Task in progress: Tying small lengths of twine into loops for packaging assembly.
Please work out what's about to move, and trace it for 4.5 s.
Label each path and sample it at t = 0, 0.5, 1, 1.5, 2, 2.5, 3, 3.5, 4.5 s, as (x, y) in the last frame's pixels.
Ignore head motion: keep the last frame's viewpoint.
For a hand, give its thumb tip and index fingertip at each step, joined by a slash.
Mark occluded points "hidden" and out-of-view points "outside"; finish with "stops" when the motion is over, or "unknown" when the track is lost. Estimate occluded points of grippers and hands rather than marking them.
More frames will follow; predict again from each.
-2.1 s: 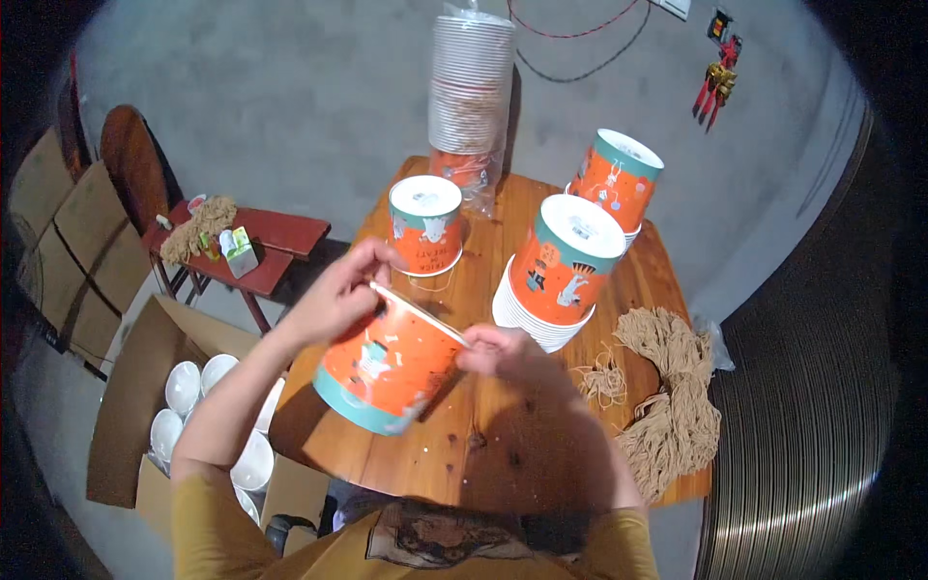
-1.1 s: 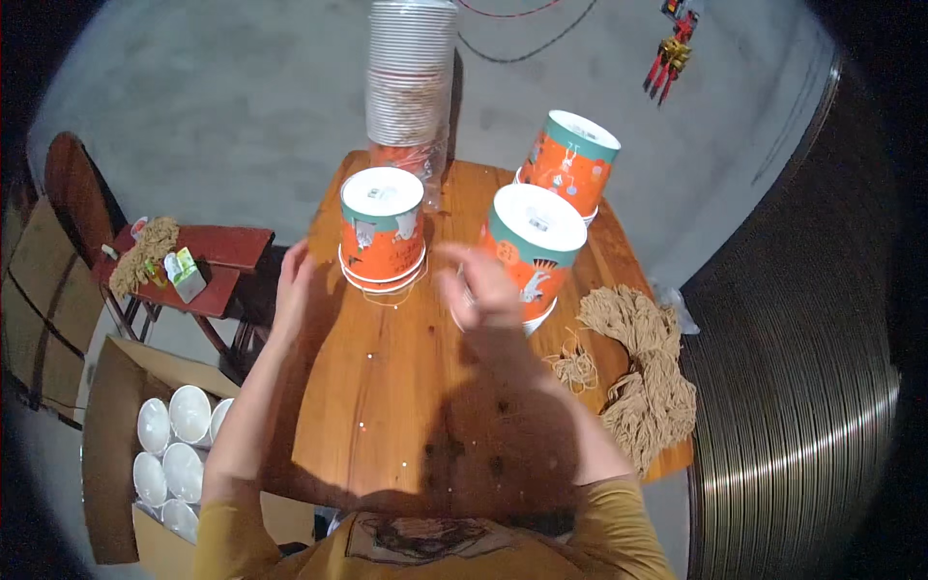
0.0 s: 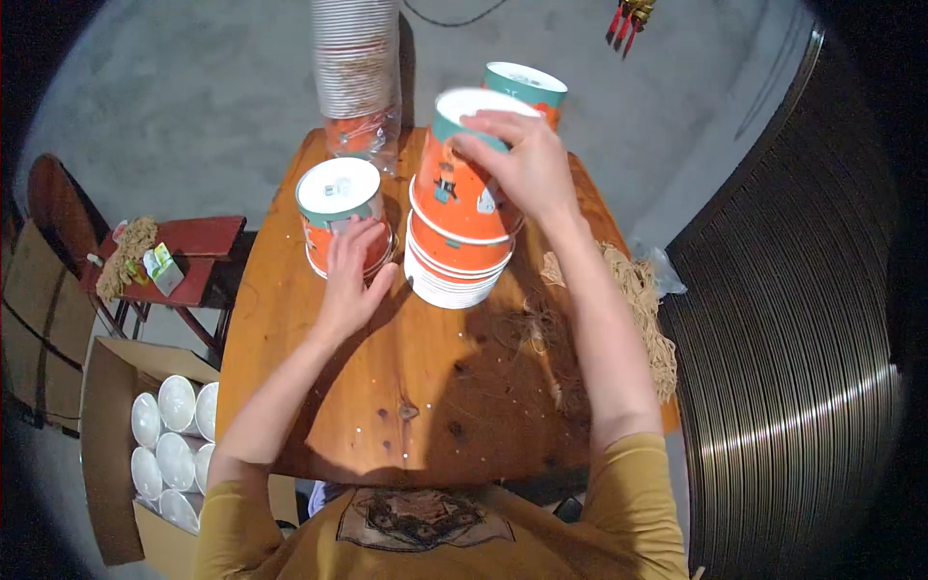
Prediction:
orange and teal paper bucket: (473, 167) (487, 219) (382, 324) stops
short length of twine: hidden (457, 393) (447, 388) (487, 351) (503, 323) (520, 338) (519, 342) (463, 358) (428, 383)
left hand: (392, 268)/(380, 227) (460, 340)/(455, 303) (409, 377)/(401, 367) (417, 389)/(416, 360) (485, 324)/(486, 286) (484, 351)/(481, 351) (489, 341)/(488, 350) (446, 318)/(456, 308) (402, 385)/(403, 360)
right hand: (465, 142)/(476, 123) (617, 226)/(559, 208) (468, 392)/(470, 386) (498, 354)/(503, 353) (497, 317)/(506, 320) (543, 305)/(549, 310) (542, 318)/(543, 319) (574, 283)/(570, 271) (435, 394)/(443, 394)

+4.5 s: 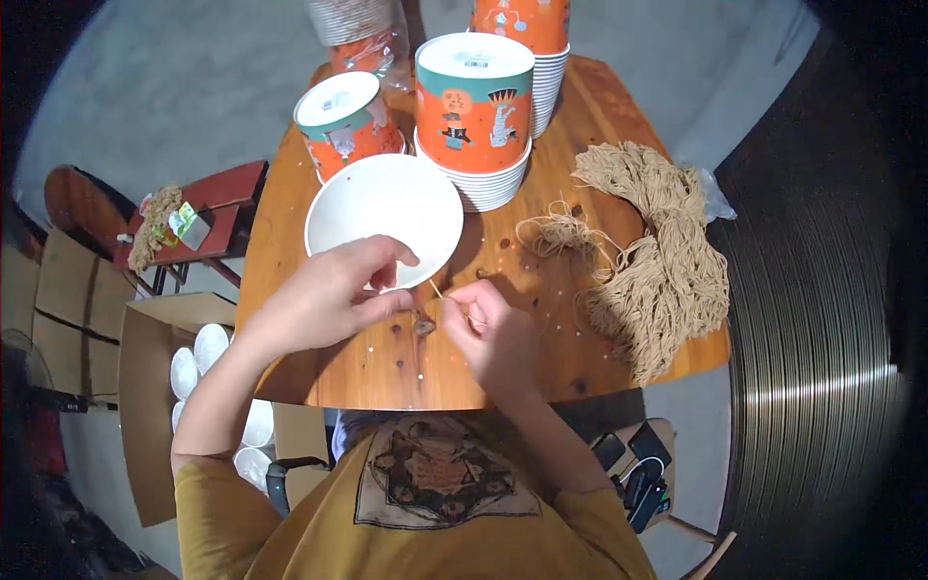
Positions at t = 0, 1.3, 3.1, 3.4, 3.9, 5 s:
short length of twine: (436, 291) (432, 276) (442, 254) (438, 247) (443, 247) (442, 263)
left hand: (402, 293)/(404, 265) (415, 265)/(411, 265) (439, 251)/(446, 244) (430, 258)/(439, 241) (428, 260)/(438, 239) (424, 263)/(419, 256)
right hand: (446, 304)/(455, 305) (433, 286)/(439, 288) (437, 271)/(439, 266) (452, 260)/(453, 254) (449, 257)/(459, 256) (441, 273)/(452, 267)

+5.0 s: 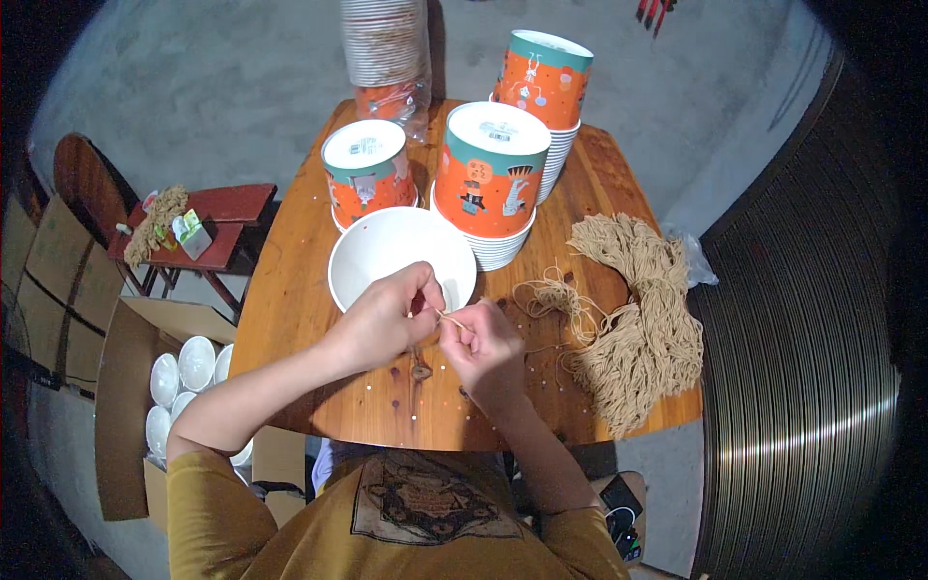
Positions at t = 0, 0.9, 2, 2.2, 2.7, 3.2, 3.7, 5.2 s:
short length of twine: (450, 318) (458, 308) (455, 306) (456, 303) (457, 306) (460, 308) (462, 309) (410, 289)
left hand: (431, 315)/(427, 308) (445, 316)/(447, 290) (449, 311)/(447, 289) (451, 315)/(452, 292) (441, 312)/(440, 304) (443, 307)/(441, 303) (445, 309)/(440, 304) (409, 311)/(395, 317)
right hand: (445, 325)/(457, 321) (472, 313)/(479, 303) (468, 309)/(465, 302) (465, 308)/(468, 304) (472, 307)/(470, 305) (473, 308)/(474, 307) (464, 312)/(471, 306) (418, 287)/(428, 285)

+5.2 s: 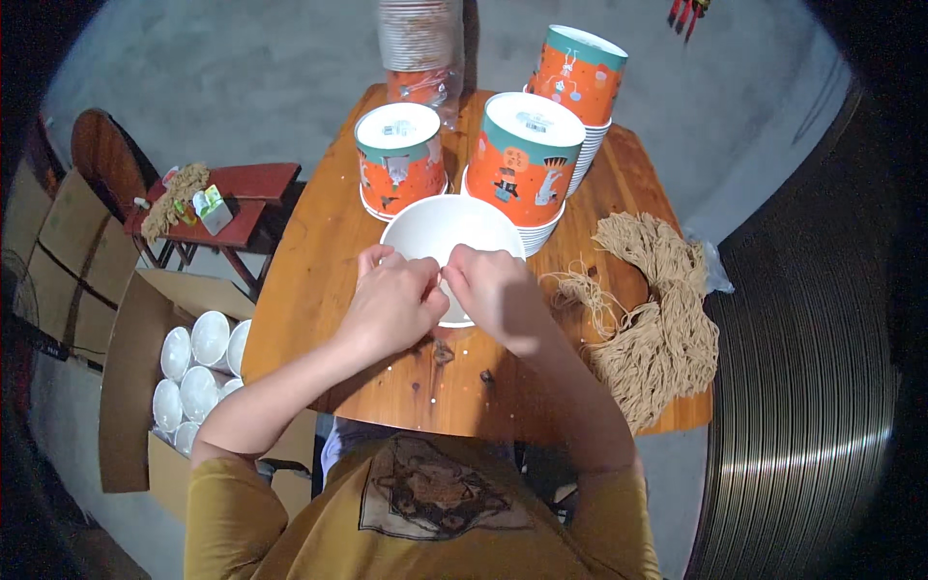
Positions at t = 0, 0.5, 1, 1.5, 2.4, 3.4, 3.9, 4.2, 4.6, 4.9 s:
orange and teal paper bucket: (451, 252) (442, 256) (439, 257) (444, 281) (417, 251) (417, 251) (417, 251) (417, 251) (406, 249) (407, 250)
short length of twine: (441, 271) (437, 281) (439, 279) (456, 245) (489, 278) (501, 269) (490, 293) (486, 278) (473, 275) (466, 266)
left hand: (438, 292)/(423, 298) (426, 331)/(425, 308) (423, 333)/(423, 314) (359, 287)/(367, 280) (491, 296)/(489, 262) (512, 263)/(531, 246) (493, 255)/(517, 228) (462, 242)/(468, 225) (426, 307)/(441, 269) (413, 308)/(443, 264)
right hand: (449, 270)/(459, 269) (457, 264)/(459, 261) (449, 258)/(460, 259) (543, 239)/(527, 221) (512, 291)/(501, 285) (517, 256)/(508, 245) (499, 260)/(490, 261) (505, 255)/(508, 259) (479, 305)/(488, 298) (465, 301)/(471, 292)

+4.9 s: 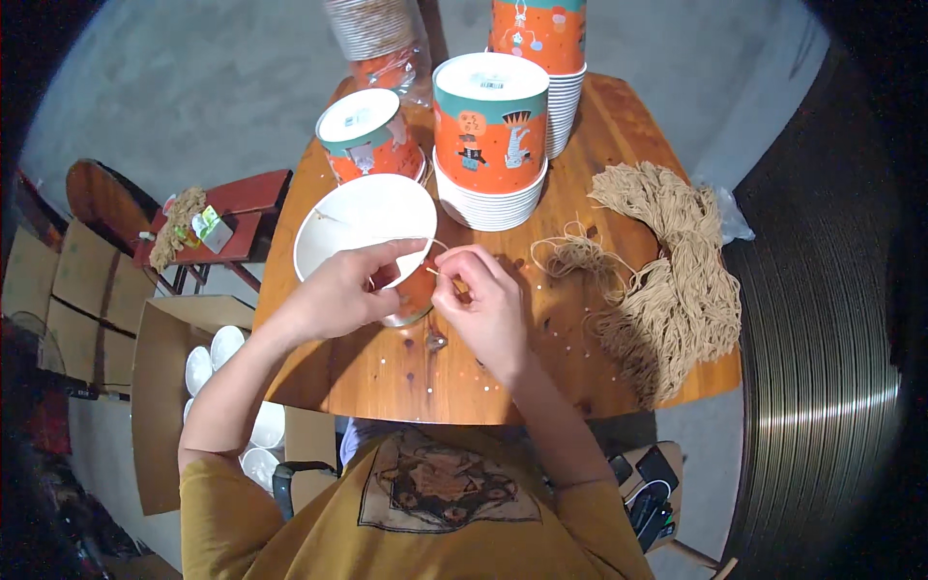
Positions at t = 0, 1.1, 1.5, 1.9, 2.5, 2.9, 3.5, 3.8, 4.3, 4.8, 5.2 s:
left hand: (388, 298)/(416, 248) (417, 279)/(430, 264) (407, 259)/(403, 260) (425, 232)/(426, 239) (444, 256)/(451, 258) (444, 254)/(451, 261) (437, 255)/(443, 247) (434, 254)/(440, 245) (436, 263)/(442, 244) (430, 264)/(439, 233) (428, 259)/(425, 250)
right hand: (443, 283)/(447, 273) (438, 283)/(443, 274) (448, 285)/(455, 278) (445, 273)/(457, 266) (439, 238)/(443, 237) (458, 262)/(466, 247) (448, 273)/(449, 262) (455, 269)/(454, 257) (452, 267)/(452, 253) (444, 262)/(455, 251) (442, 260)/(452, 254)

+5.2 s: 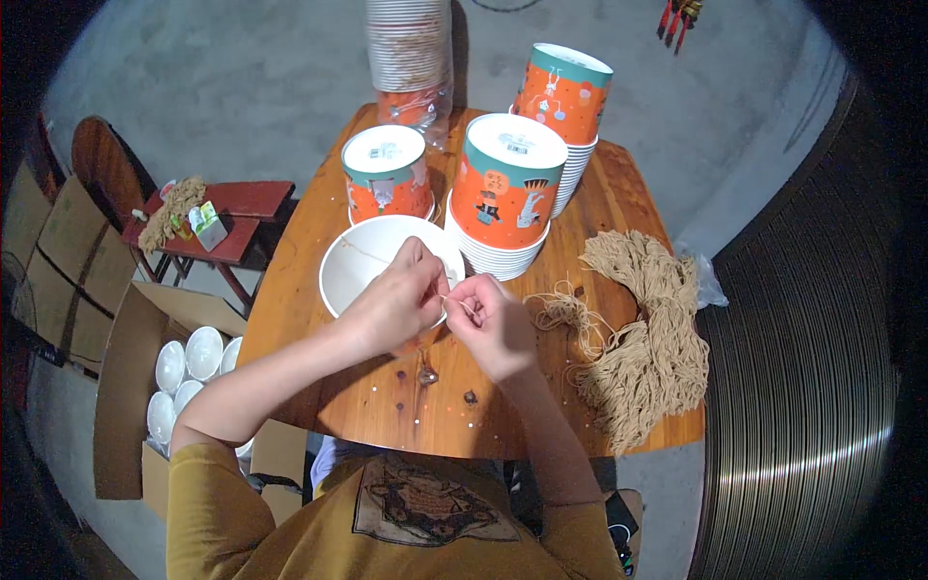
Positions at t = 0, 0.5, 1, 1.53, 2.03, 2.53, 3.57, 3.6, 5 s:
left hand: (437, 299)/(435, 291) (438, 296)/(432, 290) (446, 310)/(447, 286) (447, 307)/(447, 281) (452, 308)/(449, 287) (452, 309)/(448, 290) (450, 308)/(453, 295) (447, 306)/(451, 295) (441, 296)/(434, 291)
right hand: (448, 302)/(458, 298) (450, 305)/(460, 303) (458, 298)/(458, 299) (460, 306)/(468, 295) (462, 300)/(466, 288) (463, 302)/(469, 296) (468, 304)/(467, 303) (469, 305)/(468, 304) (462, 317)/(470, 311)

